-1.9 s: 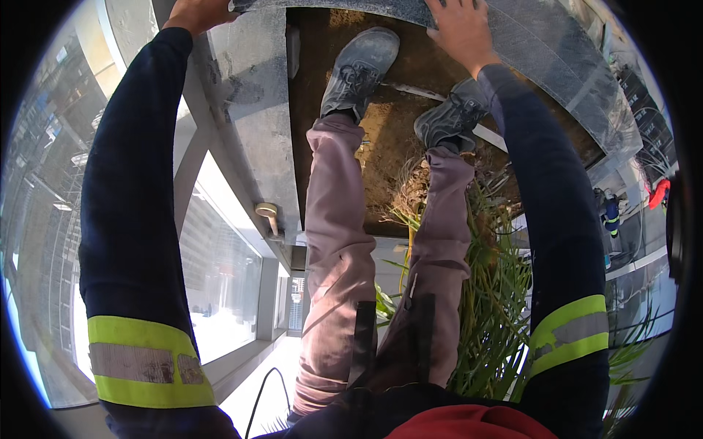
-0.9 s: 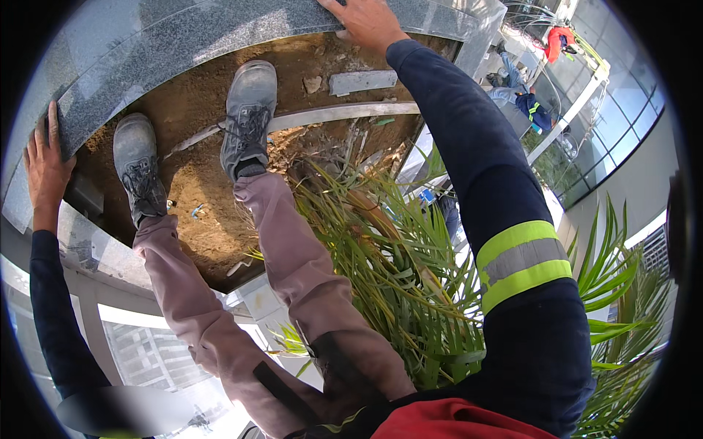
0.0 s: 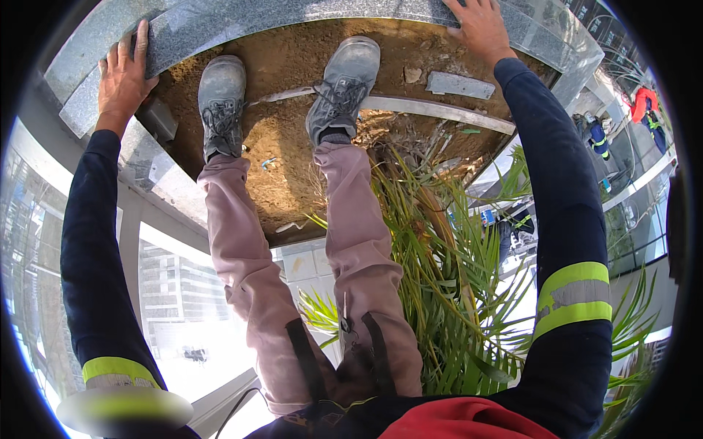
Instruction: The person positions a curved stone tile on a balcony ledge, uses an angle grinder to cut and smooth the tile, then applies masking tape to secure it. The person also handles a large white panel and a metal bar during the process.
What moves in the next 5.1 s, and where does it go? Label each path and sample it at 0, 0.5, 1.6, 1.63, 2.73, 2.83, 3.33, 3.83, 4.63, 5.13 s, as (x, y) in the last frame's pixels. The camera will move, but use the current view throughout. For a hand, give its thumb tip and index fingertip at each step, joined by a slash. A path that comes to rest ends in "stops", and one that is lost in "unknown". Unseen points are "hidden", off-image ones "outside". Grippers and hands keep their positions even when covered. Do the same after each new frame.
long gray granite tile: (291, 11) (288, 2) outside stops
green palm fronds: (450, 280) (450, 280) (477, 315) (475, 316) (496, 348) (493, 348) (459, 366) (430, 335) (419, 324) (417, 333)
left hand: (149, 71)/(145, 22) (161, 65)/(150, 19) (168, 320)/(156, 310) (163, 325)/(151, 314) (102, 348)/(87, 322) (88, 390)/(67, 362) unknown
right hand: (452, 30)/outside (426, 20)/outside (399, 330)/(423, 308) (389, 334)/(411, 311) (442, 353)/(466, 329) (445, 350)/(471, 325) (417, 365)/(438, 339) (376, 334)/(391, 312) (361, 332)/(375, 309) (376, 337)/(389, 313)

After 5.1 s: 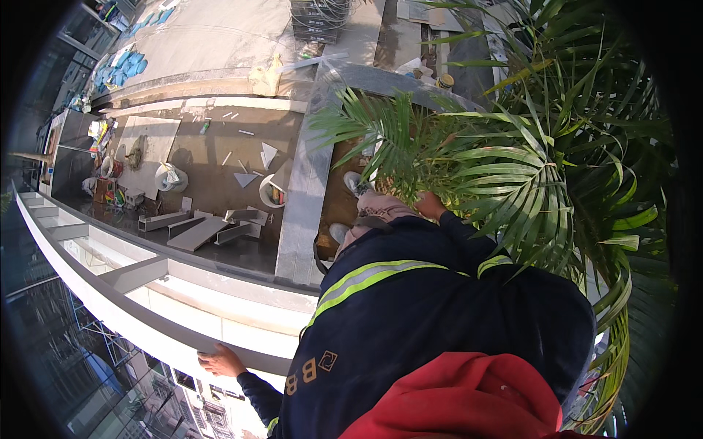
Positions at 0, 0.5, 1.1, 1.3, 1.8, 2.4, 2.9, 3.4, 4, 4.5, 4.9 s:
green palm fronds: (489, 176) (488, 162) (490, 151) (488, 152) (487, 161) (491, 164) (488, 157) (499, 115) (497, 139) (503, 160) (495, 167)
left hand: (214, 344)/(197, 354) (210, 346)/(193, 354) (210, 346)/(196, 354) (209, 346)/(196, 353) (209, 346)/(198, 353) (208, 348)/(201, 352) (239, 305)/(236, 307) (302, 241)/(299, 245) (312, 157)/(305, 160) (314, 180)/(306, 183) (321, 118)/(315, 119)
right hand: (412, 203)/(417, 194) (409, 203)/(413, 194) (406, 203)/(410, 192) (403, 199)/(406, 188) (389, 199)/(394, 188) (394, 193)/(396, 190) (389, 178)/(390, 172) (411, 119)/(410, 112) (486, 149)/(494, 151) (486, 144)/(499, 149) (491, 157)/(496, 159)

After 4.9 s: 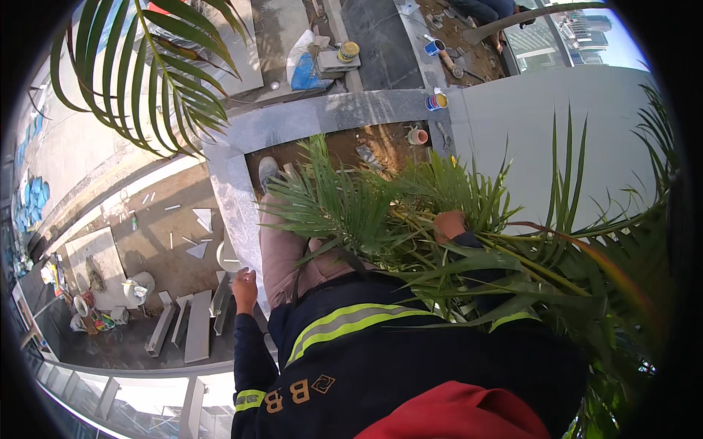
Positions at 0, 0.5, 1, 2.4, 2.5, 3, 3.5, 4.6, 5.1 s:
green palm fronds: (450, 219) (447, 246) (453, 251) (429, 297) (435, 295) (472, 258) hidden hidden hidden
left hand: (255, 269)/(249, 266) (230, 187)/(226, 185) (265, 154)/(259, 150) (392, 57)/(385, 55) (393, 60)/(385, 57) (338, 68)/(329, 67) (372, 60)/(363, 60) (444, 59)/(431, 58) (459, 91)/(443, 91)
right hand: (446, 231)/(452, 232) (437, 252)/(445, 252) (431, 252)/(434, 252) (372, 265)/(370, 261) (375, 263)/(373, 260) (426, 217)/(421, 220) (473, 157)/(467, 154) (524, 127)/(514, 124) (551, 113)/(537, 106)

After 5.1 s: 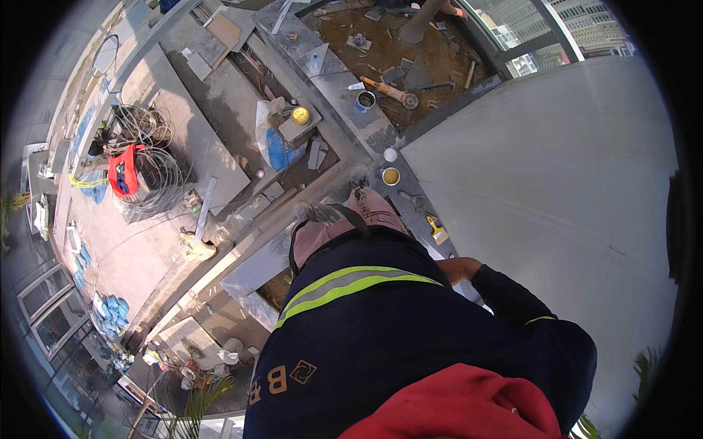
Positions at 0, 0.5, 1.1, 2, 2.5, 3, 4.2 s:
orange angle grinder: (390, 91) (390, 91) (390, 91) (388, 94) (372, 57) (298, 95) (223, 310)
left hand: (305, 341)/(302, 334) (251, 253)/(249, 245) (322, 151)/(315, 148) (386, 95)/(391, 90) (368, 67)/(365, 55) (316, 98)/(296, 99) (239, 294)/(236, 292)
right hand: (432, 287)/(419, 274) (421, 157)/(425, 140) (361, 91)/(359, 96) (397, 90)/(390, 93) (378, 100)/(378, 103) (386, 125)/(386, 121) (263, 123)/(267, 129)

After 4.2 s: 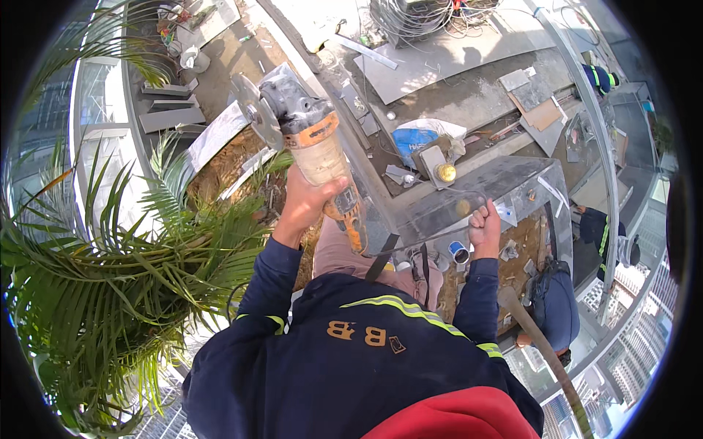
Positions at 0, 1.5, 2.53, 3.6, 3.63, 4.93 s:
orange angle grinder: (313, 148) (214, 104) (274, 77) (319, 76) (317, 77) (310, 68)
long gray granite tile: (214, 143) (214, 143) (214, 143) (214, 143) (214, 143) (239, 125)
left hand: (338, 179)/(333, 163) (211, 97)/(219, 99) (276, 69)/(281, 75) (326, 75)/(324, 76) (325, 75)/(323, 75) (264, 112)/(260, 93)
right hand: (489, 198)/(482, 200) (333, 82)/(343, 91) (254, 93)/(280, 87) (308, 92)/(322, 79) (308, 92)/(321, 80) (309, 81)/(315, 74)

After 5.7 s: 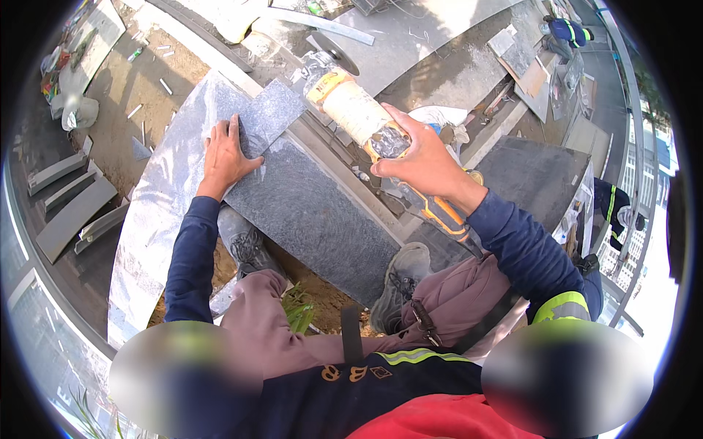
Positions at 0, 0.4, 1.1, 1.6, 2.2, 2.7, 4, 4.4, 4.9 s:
orange angle grinder: (368, 123) (301, 124) (286, 117) (286, 119) (288, 124) (292, 125) (295, 129) (299, 134) (304, 138)
left hand: (255, 161)/(232, 116) (245, 105)/(259, 107) (239, 95)/(250, 106) (239, 96)/(248, 104) (243, 101)/(253, 107) (242, 104)/(252, 107) (250, 105)/(263, 111) (252, 112)/(263, 116) (259, 117)/(269, 120)
right hand: (374, 165)/(381, 108) (313, 159)/(309, 106) (297, 155)/(294, 103) (296, 158)/(292, 105) (298, 163)/(297, 110) (301, 164)/(300, 112) (306, 165)/(302, 114) (309, 174)/(308, 120) (315, 178)/(313, 126)

